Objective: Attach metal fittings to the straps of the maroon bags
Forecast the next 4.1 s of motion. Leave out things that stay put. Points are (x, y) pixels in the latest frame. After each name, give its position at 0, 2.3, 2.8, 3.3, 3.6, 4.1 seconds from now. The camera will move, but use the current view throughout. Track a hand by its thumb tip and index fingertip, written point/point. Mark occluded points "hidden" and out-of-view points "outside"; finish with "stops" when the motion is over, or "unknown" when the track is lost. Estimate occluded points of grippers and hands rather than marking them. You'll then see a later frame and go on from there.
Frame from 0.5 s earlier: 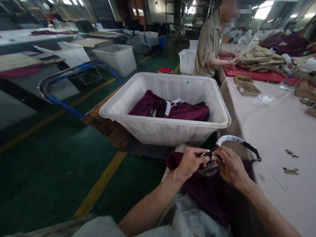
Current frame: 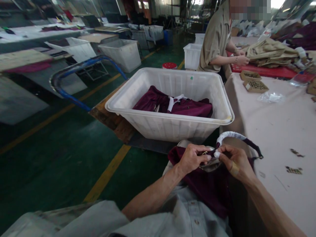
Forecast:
maroon bag with white-wrapped strap: (207, 181) hidden (217, 141) (206, 139) (189, 153) (188, 158)
small metal fitting: hidden hidden (294, 155) (298, 169) (305, 177) (245, 166)
right hand: (218, 155)/(219, 157) outside (298, 157)/(296, 157) (299, 173)/(295, 173) (306, 180)/(304, 179) (245, 171)/(245, 168)

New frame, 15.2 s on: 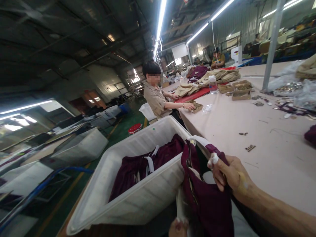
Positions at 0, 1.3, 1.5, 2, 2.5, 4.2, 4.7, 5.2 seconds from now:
maroon bag with white-wrapped strap: (207, 194) (198, 235) (207, 232) (210, 233) (217, 219) (207, 191) (205, 200) (199, 215)
small metal fitting: hidden hidden hidden hidden hidden hidden (243, 133) (235, 142)
left hand: (172, 207)/(169, 206) (178, 159)/(191, 155) (167, 165)/(178, 165) (201, 184)/(202, 181) (199, 189)/(197, 191) (195, 181)/(197, 188) (198, 183)/(200, 188) (206, 198)/(206, 192)
right hand: (212, 158)/(213, 172) (216, 179)/(211, 167) (214, 179)/(205, 172) (208, 182)/(206, 184) (206, 181)/(211, 191) unknown

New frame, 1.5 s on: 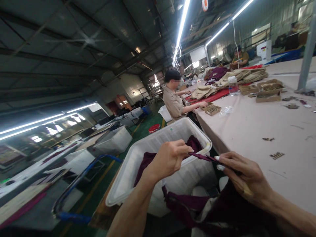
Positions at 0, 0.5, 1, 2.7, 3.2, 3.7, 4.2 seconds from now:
maroon bag with white-wrapped strap: (217, 211) (220, 213) (228, 206) (221, 184) (219, 191) (219, 204) (217, 211)
small metal fitting: hidden hidden hidden hidden (266, 135) (255, 143) (221, 183)
left hand: (185, 152)/(193, 155) (213, 172)/(215, 172) (212, 179)/(211, 182) (208, 173)/(211, 180) (212, 175)/(214, 180) (219, 189)/(219, 185) (218, 188)/(219, 184)
right hand: (226, 170)/(218, 162) (220, 173)/(218, 176) (219, 173)/(224, 183) unknown

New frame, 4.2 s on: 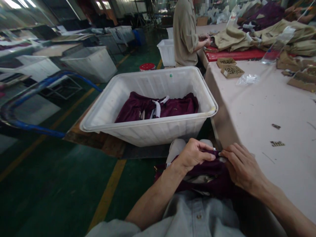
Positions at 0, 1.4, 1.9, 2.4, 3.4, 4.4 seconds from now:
maroon bag with white-wrapped strap: (205, 176) (205, 175) (204, 177) (209, 180) (206, 181) (213, 181)
right hand: (227, 161)/(221, 158) (231, 160)/(226, 159) (231, 162)/(228, 162) (230, 161)/(229, 162) (229, 164)/(226, 163) (229, 160)/(223, 150)

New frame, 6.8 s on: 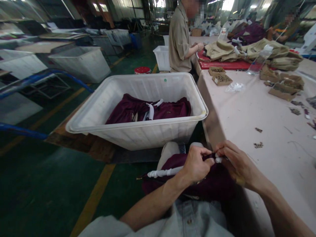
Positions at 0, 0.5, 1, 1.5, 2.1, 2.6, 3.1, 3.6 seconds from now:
maroon bag with white-wrapped strap: (197, 181) (196, 181) (197, 180) (196, 183) (199, 184) (201, 182) (198, 189) (204, 189)
left hand: (214, 162)/(215, 160) (213, 164)/(217, 160) (213, 167)/(215, 159) (214, 168)/(214, 160) (216, 169)/(213, 157) (162, 163)/(163, 161) (172, 161)/(175, 161) (188, 171)/(190, 168)
right hand: (223, 159)/(220, 160) (219, 160)/(221, 160) (221, 164)/(219, 156) (218, 164)/(217, 157) (218, 163)/(215, 156) unknown

